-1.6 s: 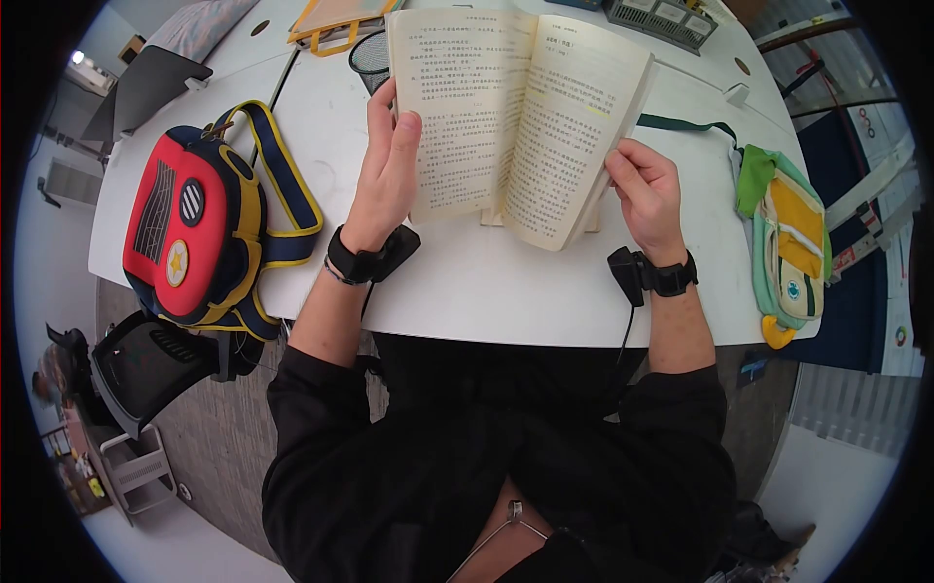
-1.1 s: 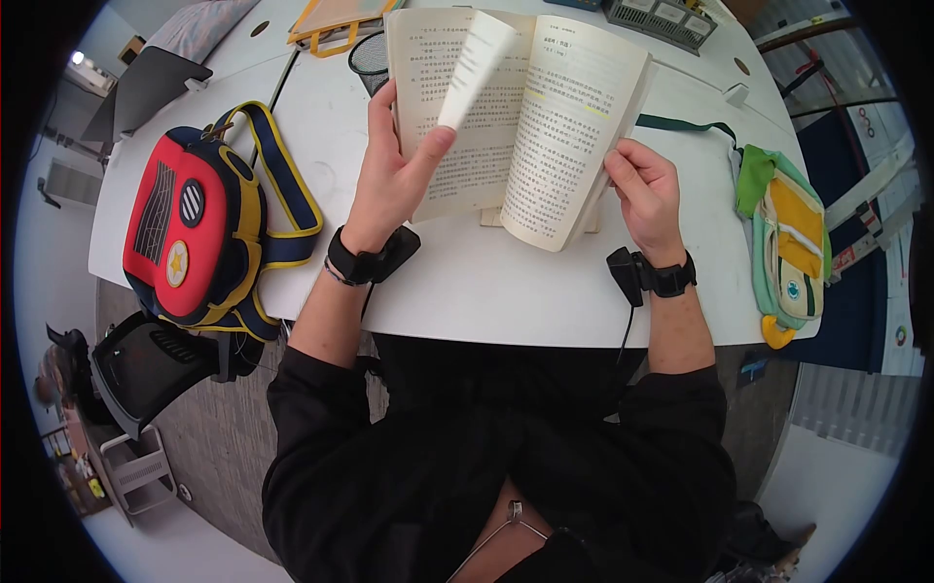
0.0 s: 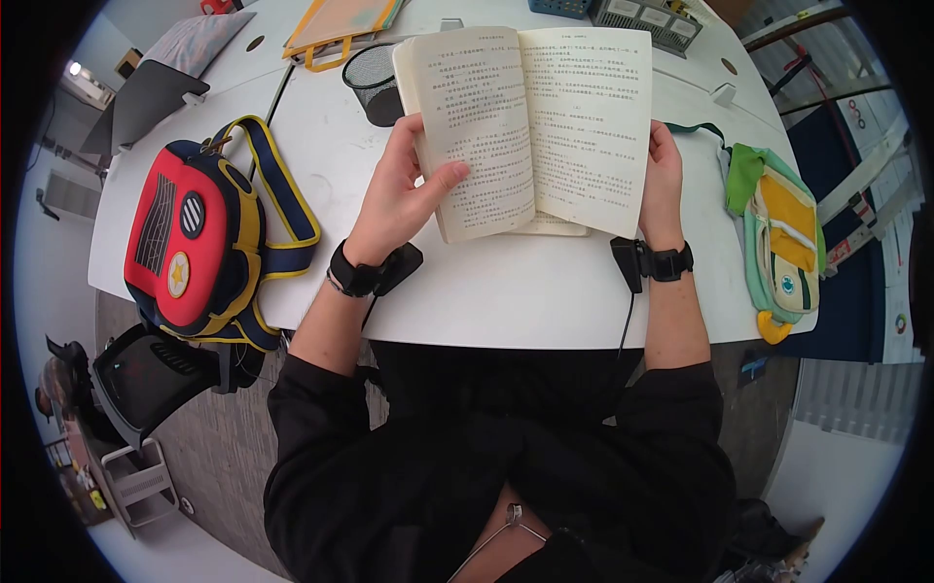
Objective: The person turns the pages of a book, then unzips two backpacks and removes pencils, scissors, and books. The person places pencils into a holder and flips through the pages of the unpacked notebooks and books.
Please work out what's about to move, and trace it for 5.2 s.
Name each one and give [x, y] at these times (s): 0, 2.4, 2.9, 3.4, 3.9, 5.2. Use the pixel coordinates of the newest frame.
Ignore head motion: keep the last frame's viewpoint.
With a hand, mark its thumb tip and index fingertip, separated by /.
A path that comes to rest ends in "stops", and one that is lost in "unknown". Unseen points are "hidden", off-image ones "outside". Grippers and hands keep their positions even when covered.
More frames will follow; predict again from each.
left hand: [464, 166]/[446, 123] [432, 155]/[400, 91] [431, 154]/[397, 91] [433, 152]/[405, 96] [431, 146]/[416, 101] [463, 183]/[475, 164]

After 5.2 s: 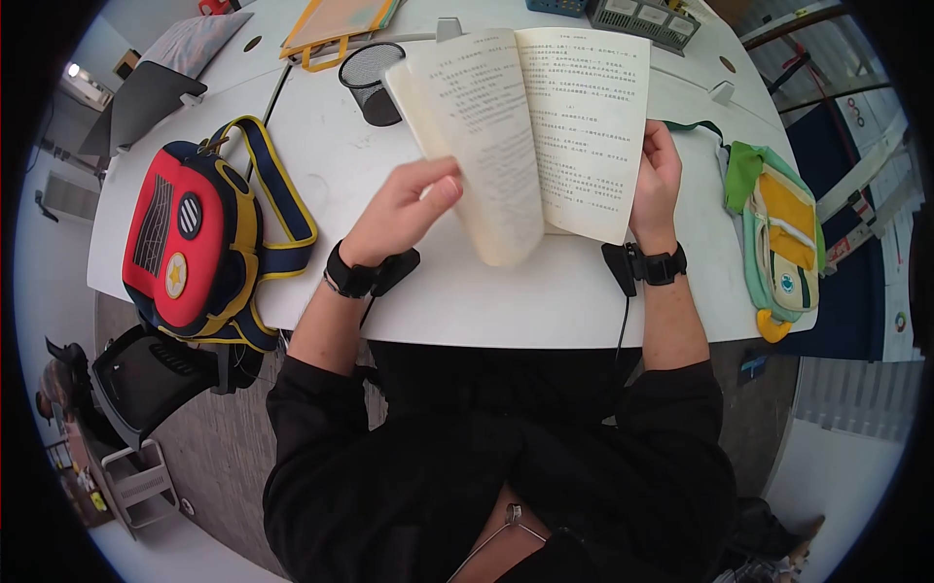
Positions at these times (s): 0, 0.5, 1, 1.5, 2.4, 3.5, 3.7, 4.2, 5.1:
open paperback book: [528, 131] [534, 130] [523, 128] [522, 129] [522, 128] [520, 97] [519, 98] [519, 106] [515, 107]
left hand: [460, 182]/[472, 163] [477, 195]/[501, 176] [432, 170]/[464, 158] [431, 169]/[460, 160] [433, 174]/[464, 167] [421, 150]/[446, 134] [420, 148]/[445, 128] [417, 145]/[441, 123] unknown
right hand: [627, 134]/[620, 129] [629, 132]/[624, 126] [629, 132]/[624, 125] [631, 128]/[631, 109] [644, 126]/[624, 118] [617, 140]/[610, 136] [618, 136]/[609, 134] [621, 134]/[605, 128] [622, 132]/[603, 127]

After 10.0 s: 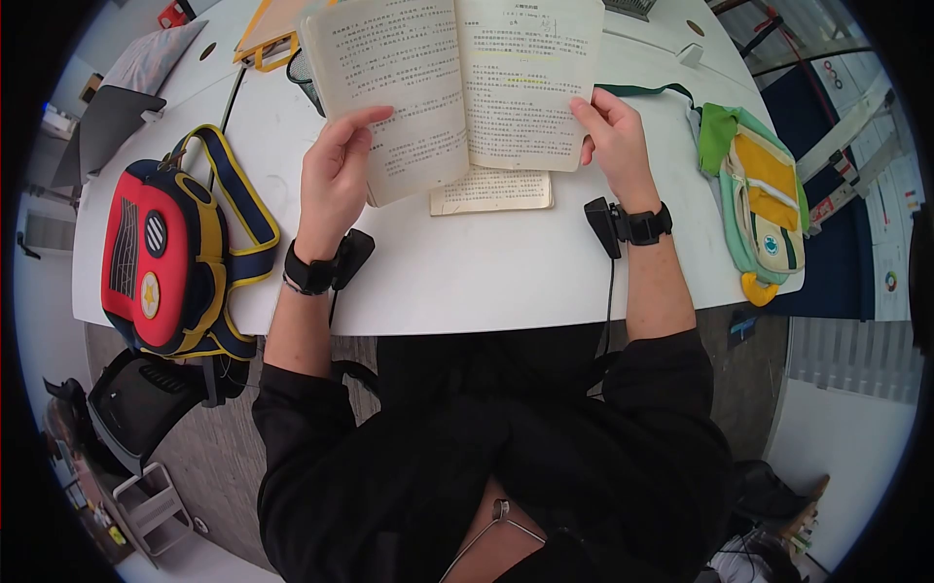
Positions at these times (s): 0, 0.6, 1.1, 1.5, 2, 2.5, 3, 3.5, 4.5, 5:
open paperback book: [463, 86] [463, 85] [465, 83] [452, 109] [470, 111] [466, 143] [465, 149] [465, 153] [474, 82] [476, 79]
right hand: [575, 99]/[563, 105] [574, 99]/[563, 104] [584, 100]/[574, 108] [525, 155]/[509, 151] [583, 126]/[564, 97] [576, 137]/[551, 112] [557, 135]/[547, 96] [562, 138]/[564, 81] [574, 122]/[555, 102] [571, 124]/[552, 101]

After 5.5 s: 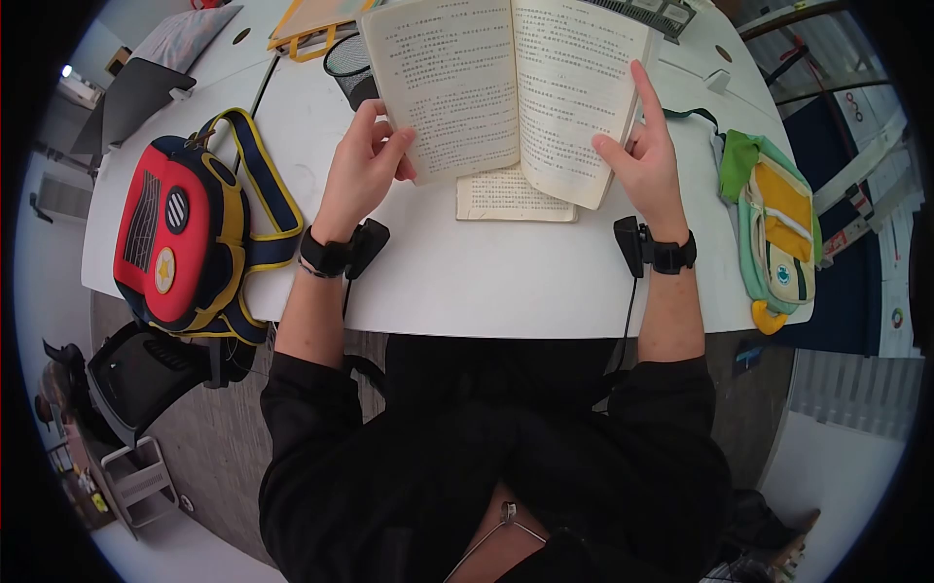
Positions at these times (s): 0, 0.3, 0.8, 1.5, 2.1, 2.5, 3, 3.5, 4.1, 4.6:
right hand: [602, 141]/[631, 71] [602, 143]/[632, 71] [600, 136]/[608, 94] [603, 141]/[603, 99] [599, 136]/[611, 86] [598, 133]/[598, 138] [614, 130]/[600, 113] [611, 134]/[598, 120] [574, 163]/[550, 143] [588, 149]/[604, 78]

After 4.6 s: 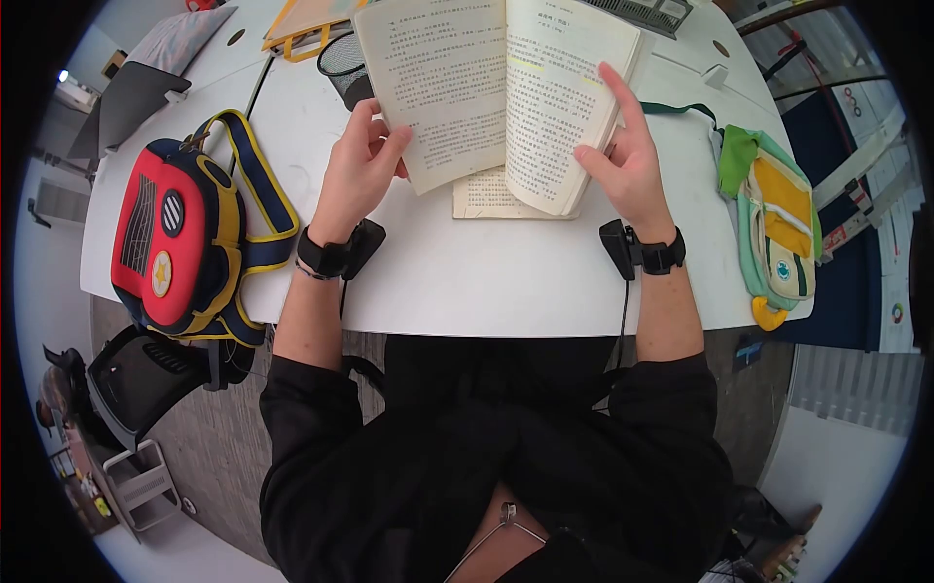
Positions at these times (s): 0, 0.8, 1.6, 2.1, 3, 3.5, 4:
right hand: [584, 145]/[599, 73] [580, 142]/[606, 77] [580, 138]/[587, 152] [617, 114]/[616, 128] [611, 120]/[615, 143] [608, 122]/[611, 145] [561, 150]/[544, 148]

